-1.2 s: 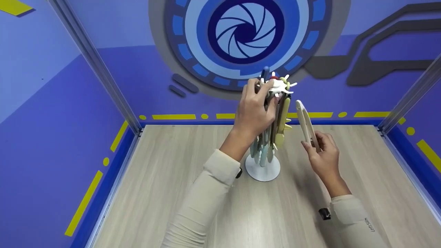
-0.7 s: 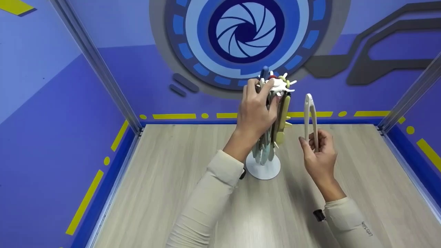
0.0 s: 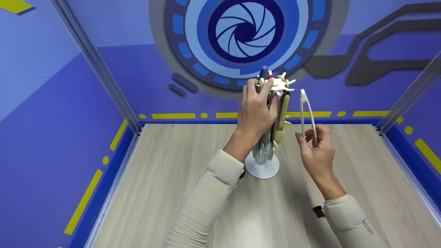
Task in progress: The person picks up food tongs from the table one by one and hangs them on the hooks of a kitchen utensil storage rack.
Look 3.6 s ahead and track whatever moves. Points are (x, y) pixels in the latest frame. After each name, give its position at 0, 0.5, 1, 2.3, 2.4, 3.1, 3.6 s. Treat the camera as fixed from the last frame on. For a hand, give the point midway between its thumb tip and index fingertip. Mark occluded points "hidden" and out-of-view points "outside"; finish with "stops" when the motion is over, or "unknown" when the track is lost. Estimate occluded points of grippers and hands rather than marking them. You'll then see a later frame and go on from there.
cream white food tongs: (307, 118) (303, 110) (300, 108) (290, 108) (289, 108) stops
right hand: (306, 133) (304, 127) (303, 125) (293, 123) (291, 123) (283, 121) (282, 124)

